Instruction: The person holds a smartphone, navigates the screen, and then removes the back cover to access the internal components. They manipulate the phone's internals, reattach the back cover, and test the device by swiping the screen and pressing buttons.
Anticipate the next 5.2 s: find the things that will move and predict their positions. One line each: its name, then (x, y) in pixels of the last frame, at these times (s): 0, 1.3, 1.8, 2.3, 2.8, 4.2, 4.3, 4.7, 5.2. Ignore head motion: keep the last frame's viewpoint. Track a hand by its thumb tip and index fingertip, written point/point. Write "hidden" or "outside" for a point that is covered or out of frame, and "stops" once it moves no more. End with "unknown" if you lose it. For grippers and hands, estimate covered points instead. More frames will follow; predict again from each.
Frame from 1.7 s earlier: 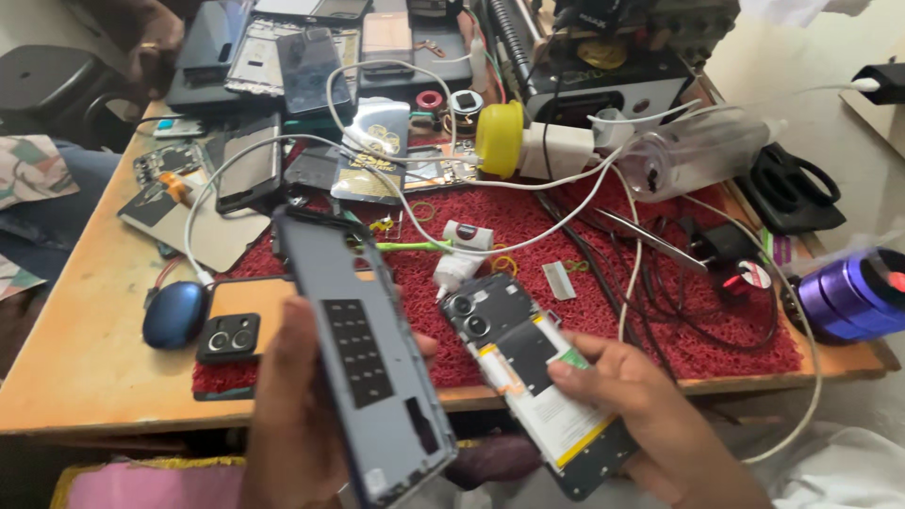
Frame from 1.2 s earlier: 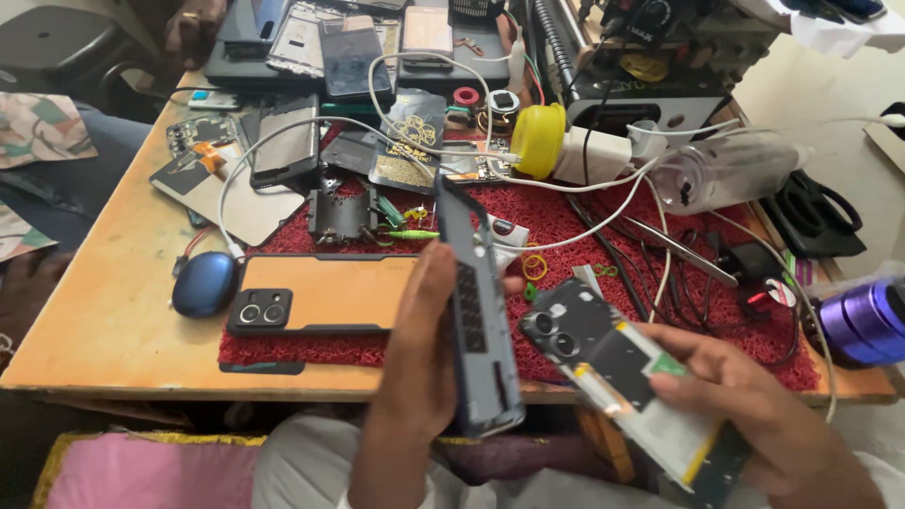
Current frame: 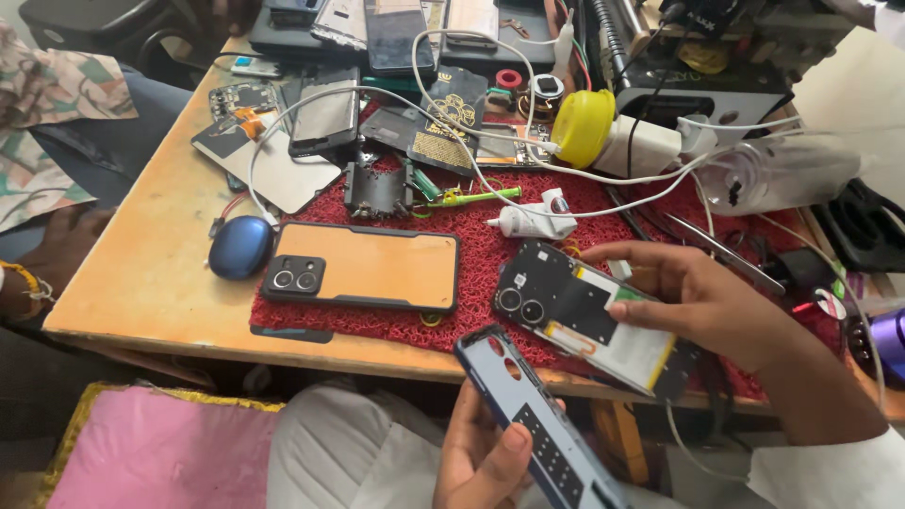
smartphone body with screen and battery: (594, 320) (563, 291) stops
dark blue phone back cover: (540, 431) (545, 425) (557, 414) (553, 389) (563, 395) (584, 396) (579, 398) (578, 394) (584, 390)
left hand: (513, 437)/(499, 369) (529, 438)/(469, 360) (544, 423)/(491, 347) (544, 397)/(499, 330) (572, 414)/(484, 328) (611, 443)/(496, 318) (609, 437)/(494, 318) (610, 439)/(490, 318) (599, 427)/(489, 324)
right hand: (612, 317)/(580, 266) (567, 373)/(568, 340) (571, 354)/(572, 326) (563, 361)/(561, 344) (560, 364)/(562, 351) (554, 362)/(562, 357) (565, 365)/(575, 357) (560, 365)/(573, 357) (576, 359)/(577, 347)

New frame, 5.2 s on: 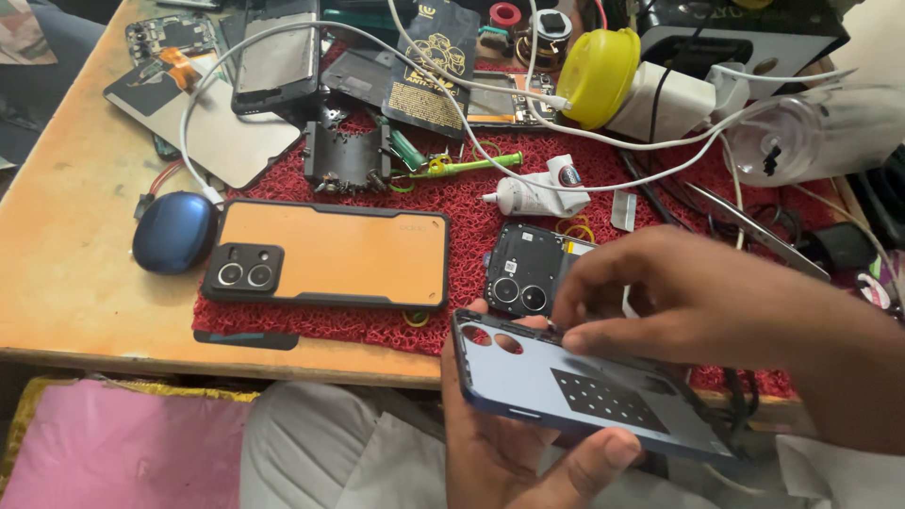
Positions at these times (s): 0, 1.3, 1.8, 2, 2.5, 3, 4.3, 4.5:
smartphone body with screen and battery: (543, 271) (543, 271) (543, 271) (543, 271) (589, 287) (591, 267) (637, 272) (623, 256)
dark blue phone back cover: (591, 386) (677, 260) (676, 275) (586, 398) (468, 432) (533, 363) (601, 275) (733, 148)
left hand: (616, 440)/(483, 309) (549, 338)/(541, 316) (571, 363)/(568, 323) outside/(524, 303) (490, 476)/(439, 350) (556, 390)/(488, 290) (570, 297)/(564, 245) (553, 286)/(548, 229)
right hand: (582, 350)/(581, 333) (720, 342)/(704, 251) (752, 347)/(722, 279) (678, 503)/(641, 409) (617, 356)/(621, 240) (618, 315)/(620, 210) (669, 321)/(669, 275) (810, 241)/(818, 196)

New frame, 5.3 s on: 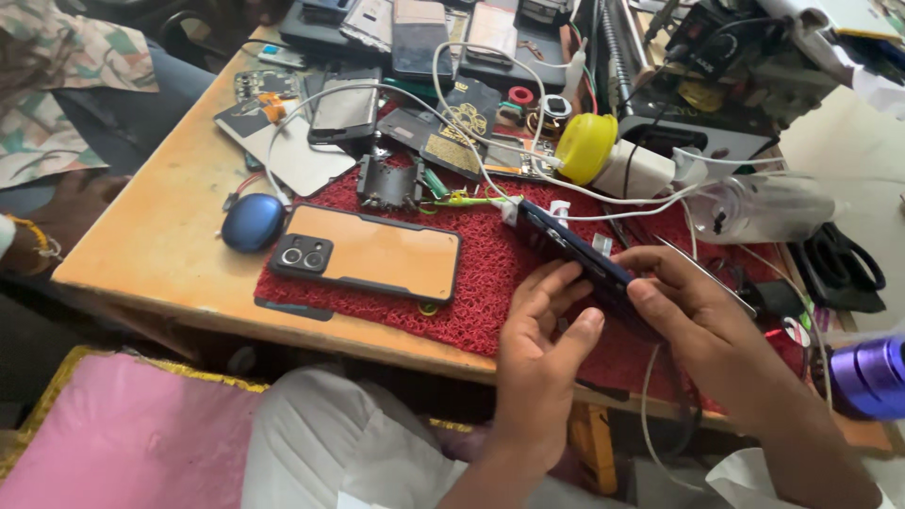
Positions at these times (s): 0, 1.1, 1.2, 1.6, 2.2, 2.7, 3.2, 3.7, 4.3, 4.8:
smartphone body with screen and battery: (577, 266) (564, 287) (567, 289) (567, 293) (577, 293) (573, 290) (568, 291) (572, 294) (574, 286) (575, 281)
dark blue phone back cover: (587, 266) (568, 273) (571, 275) (571, 276) (580, 277) (578, 275) (577, 275) (578, 278) (577, 271) (581, 271)
left hand: (594, 316)/(584, 266) (544, 269)/(541, 267) (543, 270)/(536, 262) (543, 275)/(542, 268) (548, 289)/(542, 271) (542, 286)/(511, 267) (546, 270)/(522, 257) (549, 271)/(522, 259) (557, 290)/(523, 258) (557, 285)/(543, 257)
right hand: (630, 294)/(611, 269) (603, 311)/(601, 285) (602, 315)/(600, 289) (597, 318)/(598, 289) (624, 310)/(613, 277) (612, 311)/(611, 279) (597, 317)/(609, 286) (609, 319)/(611, 292) (611, 309)/(606, 277) (597, 321)/(594, 275)

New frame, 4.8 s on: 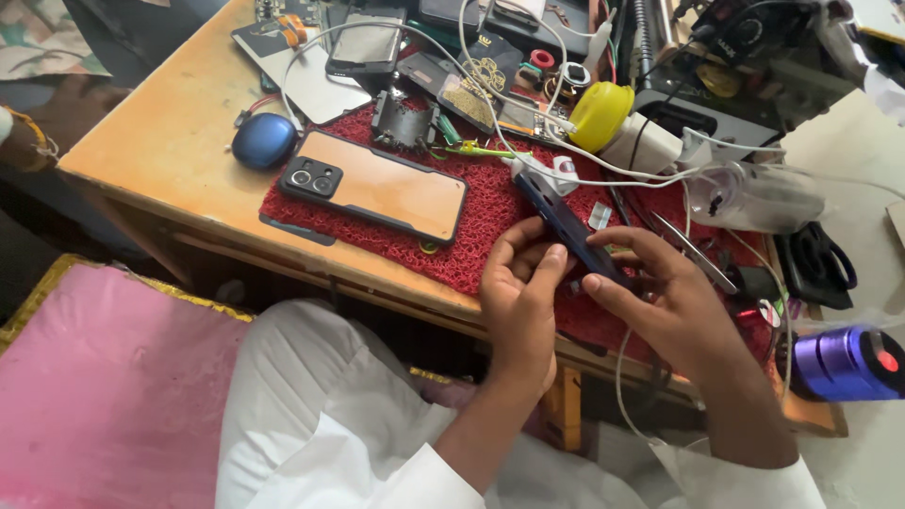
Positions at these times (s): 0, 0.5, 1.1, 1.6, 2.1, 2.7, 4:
smartphone body with screen and battery: (574, 243) (596, 245) (583, 255) (591, 255) (598, 244) (625, 250) (642, 275)
dark blue phone back cover: (580, 238) (603, 236) (660, 217) (684, 223) (664, 251) (709, 266) (666, 274)
left hand: (556, 248)/(545, 220) (586, 270)/(579, 216) (551, 233)/(572, 228) (601, 284)/(575, 219) (614, 282)/(574, 214) (629, 281)/(597, 216) (671, 347)/(623, 241)
right hand: (589, 287)/(591, 244) (611, 304)/(615, 234) (662, 251)/(666, 226) (674, 278)/(684, 242) (609, 331)/(668, 238) (661, 354)/(704, 270) (653, 370)/(677, 272)

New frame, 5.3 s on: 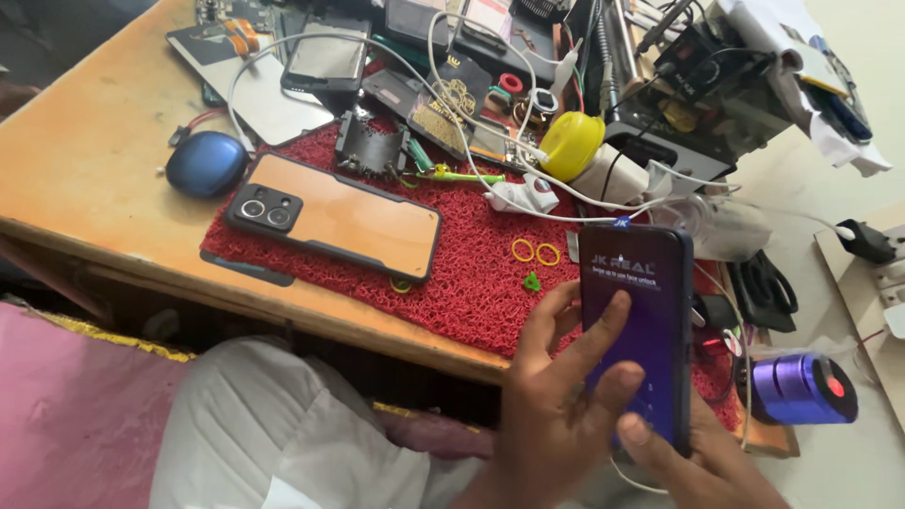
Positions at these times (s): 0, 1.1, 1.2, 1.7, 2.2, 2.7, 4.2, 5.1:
smartphone body with screen and battery: (635, 339) (596, 373) (591, 368) (587, 357) (577, 351) (559, 375) (593, 404) (597, 444)
dark blue phone back cover: (684, 342) (636, 366) (630, 362) (587, 352) (578, 343) (560, 363) (594, 392) (597, 431)
left hand: (647, 376)/(624, 306) (594, 275)/(609, 272) (586, 274)/(603, 268) (538, 319)/(558, 292) (497, 351)/(512, 313) (480, 377)/(493, 340) (533, 407)/(535, 350) (574, 445)/(577, 411)
right hand: (635, 424)/(633, 351) (665, 429)/(586, 389) (661, 427)/(585, 384) (603, 427)/(579, 356) (605, 392)/(579, 340) (606, 411)/(622, 378) (633, 434)/(634, 386) (648, 481)/(659, 435)

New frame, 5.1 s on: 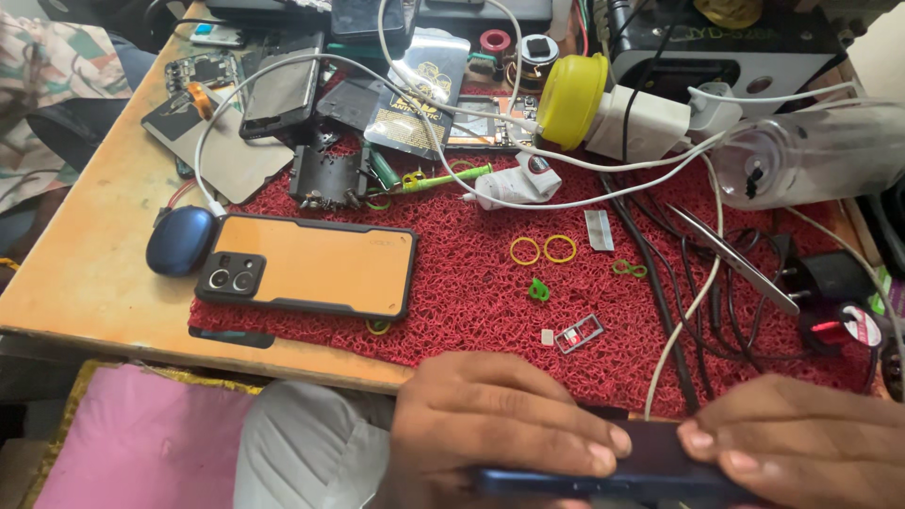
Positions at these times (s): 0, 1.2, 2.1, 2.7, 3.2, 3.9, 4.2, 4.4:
smartphone body with screen and battery: (651, 478) (668, 448) (701, 289) (676, 336) (623, 351) (672, 413) (664, 408) (607, 386)
dark blue phone back cover: (651, 461) (668, 394) hidden hidden hidden hidden hidden hidden
left hand: (585, 507)/(595, 456) (585, 423)/(595, 384) (539, 318)/(598, 298) (596, 321)/(653, 326) (575, 344)/(624, 324) (651, 426)/(695, 373) (636, 404)/(685, 371) (572, 371)/(626, 346)
right hand: (753, 505)/(754, 453) (736, 455)/(735, 408) (678, 417)/(655, 360) (727, 484)/(712, 384) (753, 483)/(741, 408) (755, 330)/(720, 293) (796, 366)/(729, 301) (752, 496)/(715, 446)

